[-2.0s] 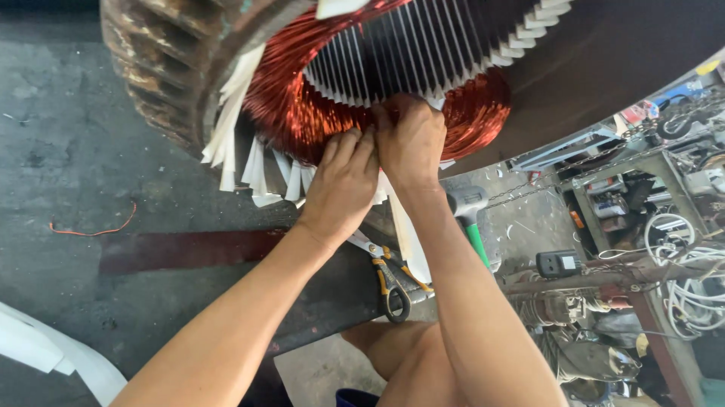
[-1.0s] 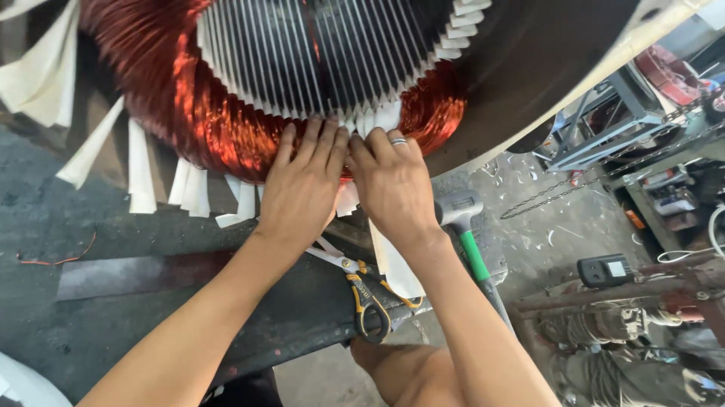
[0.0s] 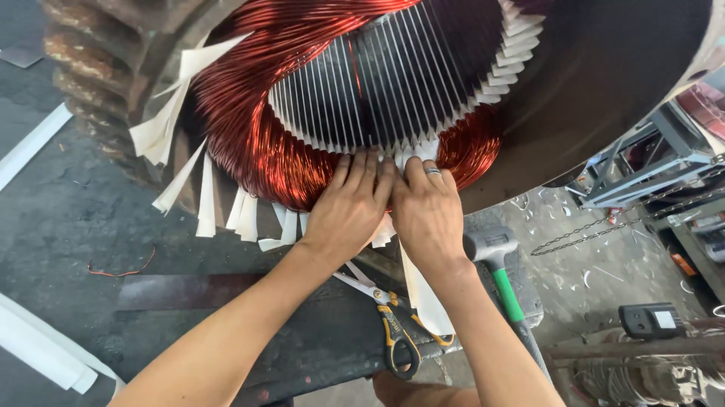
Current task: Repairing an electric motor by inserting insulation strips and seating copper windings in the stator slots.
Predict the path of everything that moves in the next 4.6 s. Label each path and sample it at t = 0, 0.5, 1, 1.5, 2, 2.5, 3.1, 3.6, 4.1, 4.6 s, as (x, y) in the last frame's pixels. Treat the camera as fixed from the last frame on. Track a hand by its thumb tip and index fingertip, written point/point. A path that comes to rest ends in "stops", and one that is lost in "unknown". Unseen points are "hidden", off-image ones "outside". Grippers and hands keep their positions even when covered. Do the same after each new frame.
left hand: (377, 191)/(387, 159) (376, 190)/(389, 164) (377, 191)/(389, 165) (380, 195)/(385, 165) (378, 192)/(385, 163) (377, 192)/(387, 160) (376, 192)/(387, 156) (375, 192)/(387, 158) (378, 200)/(388, 160) (379, 208)/(388, 164)
right hand: (399, 185)/(395, 174) (398, 183)/(393, 167) (397, 187)/(398, 185) (400, 184)/(397, 188) (400, 180)/(393, 173) (398, 178)/(395, 182) (401, 186)/(401, 199) (398, 188)/(398, 197) (397, 189)/(400, 197) (399, 187)/(399, 187)

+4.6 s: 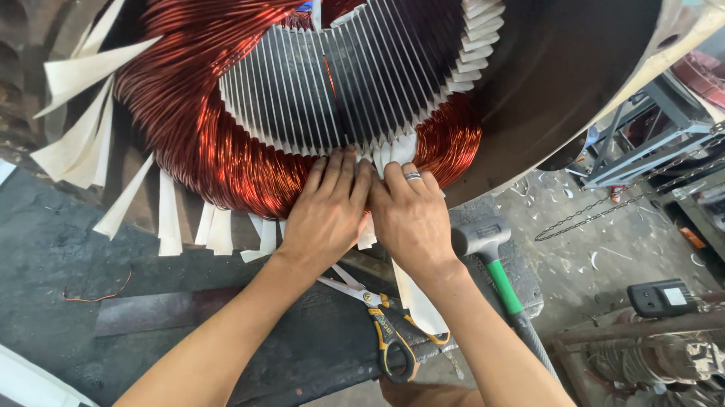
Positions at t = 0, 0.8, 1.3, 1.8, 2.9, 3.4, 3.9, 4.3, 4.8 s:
left hand: (363, 208)/(366, 162) (362, 202)/(367, 157) (360, 199)/(365, 159) (358, 201)/(362, 165) (356, 199)/(362, 164) stops
right hand: (376, 185)/(379, 185) (374, 189)/(379, 192) (374, 188)/(378, 192) (373, 185)/(372, 170) stops

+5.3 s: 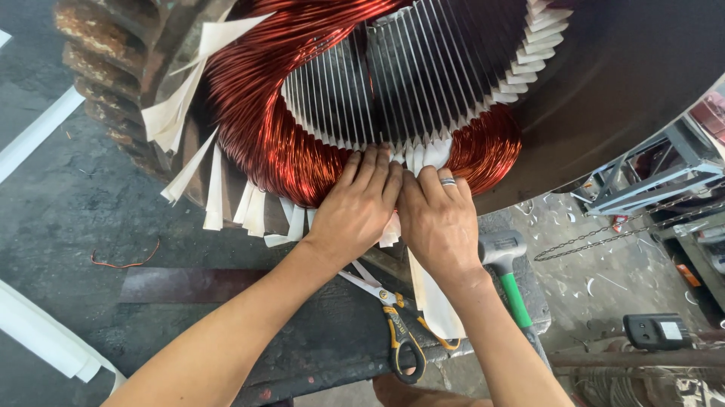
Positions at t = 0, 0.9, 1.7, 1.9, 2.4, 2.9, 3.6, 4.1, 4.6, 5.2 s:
mallet with green and black handle: (520, 313) (520, 313) (520, 313) (520, 313) (520, 313) (520, 313) (540, 351) (561, 347) (605, 378) (526, 251)
flat dark red strip: (199, 285) (199, 285) (199, 285) (199, 285) (199, 285) (199, 285) (199, 285) (250, 279) (249, 293) (369, 189)
left hand: (381, 195)/(395, 163) (381, 194)/(396, 164) (381, 194)/(395, 164) (380, 195)/(396, 163) (381, 195)/(397, 164) (384, 194)/(396, 163) (333, 236)/(339, 230) (208, 307)/(209, 296) (230, 350)/(214, 355) (383, 264)/(362, 205)
right hand: (403, 187)/(405, 173) (404, 186)/(405, 173) (404, 186)/(406, 172) (404, 186)/(406, 172) (406, 185)/(408, 171) (405, 187)/(407, 171) (501, 289)/(500, 276) (535, 307)/(547, 333) (582, 357)/(570, 339) (478, 190)/(475, 136)

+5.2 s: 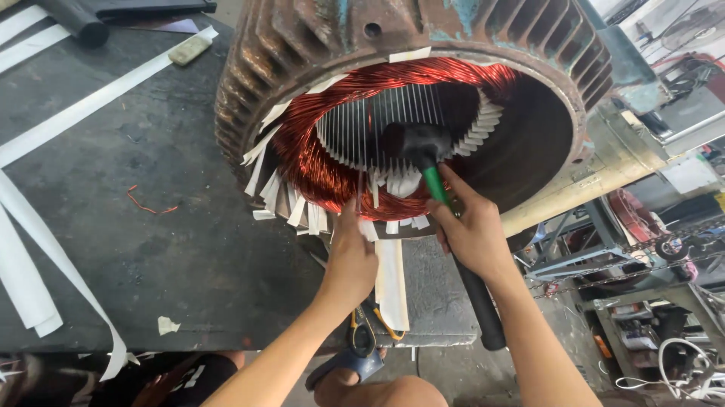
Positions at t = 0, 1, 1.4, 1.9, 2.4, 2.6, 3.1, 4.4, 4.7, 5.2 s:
mallet with green and black handle: (452, 224) (445, 200) (419, 228) (453, 329) (445, 257) stops
flat dark red strip: (360, 194) (371, 172) (365, 186) (284, 288) (237, 250) stops
left hand: (362, 247)/(354, 203) (388, 240)/(372, 204) (382, 247)/(368, 207) (251, 298)/(232, 304) (355, 220)/(375, 192) (365, 209)/(377, 182) (369, 223)/(377, 182) (368, 202)/(376, 181) (366, 208)/(377, 180) (366, 208)/(380, 178)
right hand: (434, 204)/(437, 170) (422, 181)/(428, 150) (395, 207)/(396, 175) (448, 325)/(453, 299) (393, 216)/(392, 203) (377, 204)/(381, 195) (381, 195)/(381, 191) stops

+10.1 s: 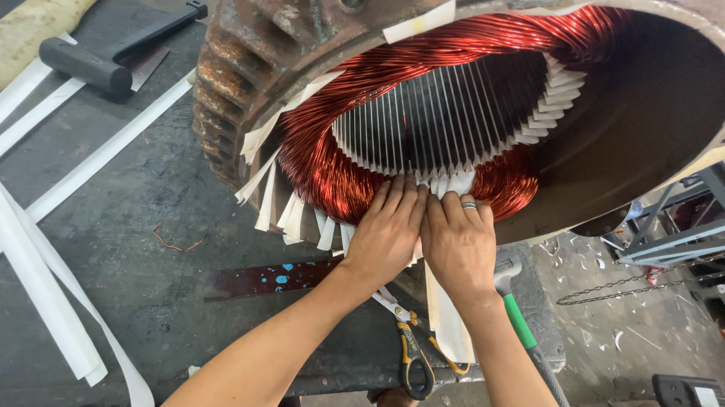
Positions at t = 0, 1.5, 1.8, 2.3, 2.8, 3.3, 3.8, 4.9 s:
left hand: (408, 224)/(423, 186) (421, 234)/(422, 188) (420, 230)/(423, 188) (417, 225)/(423, 188) (418, 225)/(424, 185) (421, 223)/(425, 190) (422, 231)/(425, 193) (417, 219)/(427, 188)
right hand: (426, 211)/(432, 202) (431, 212)/(427, 205) (433, 210)/(428, 207) (430, 205)/(429, 210) (430, 200)/(428, 211) (430, 212)/(430, 222) (432, 217)/(433, 228) (430, 203)/(429, 213)

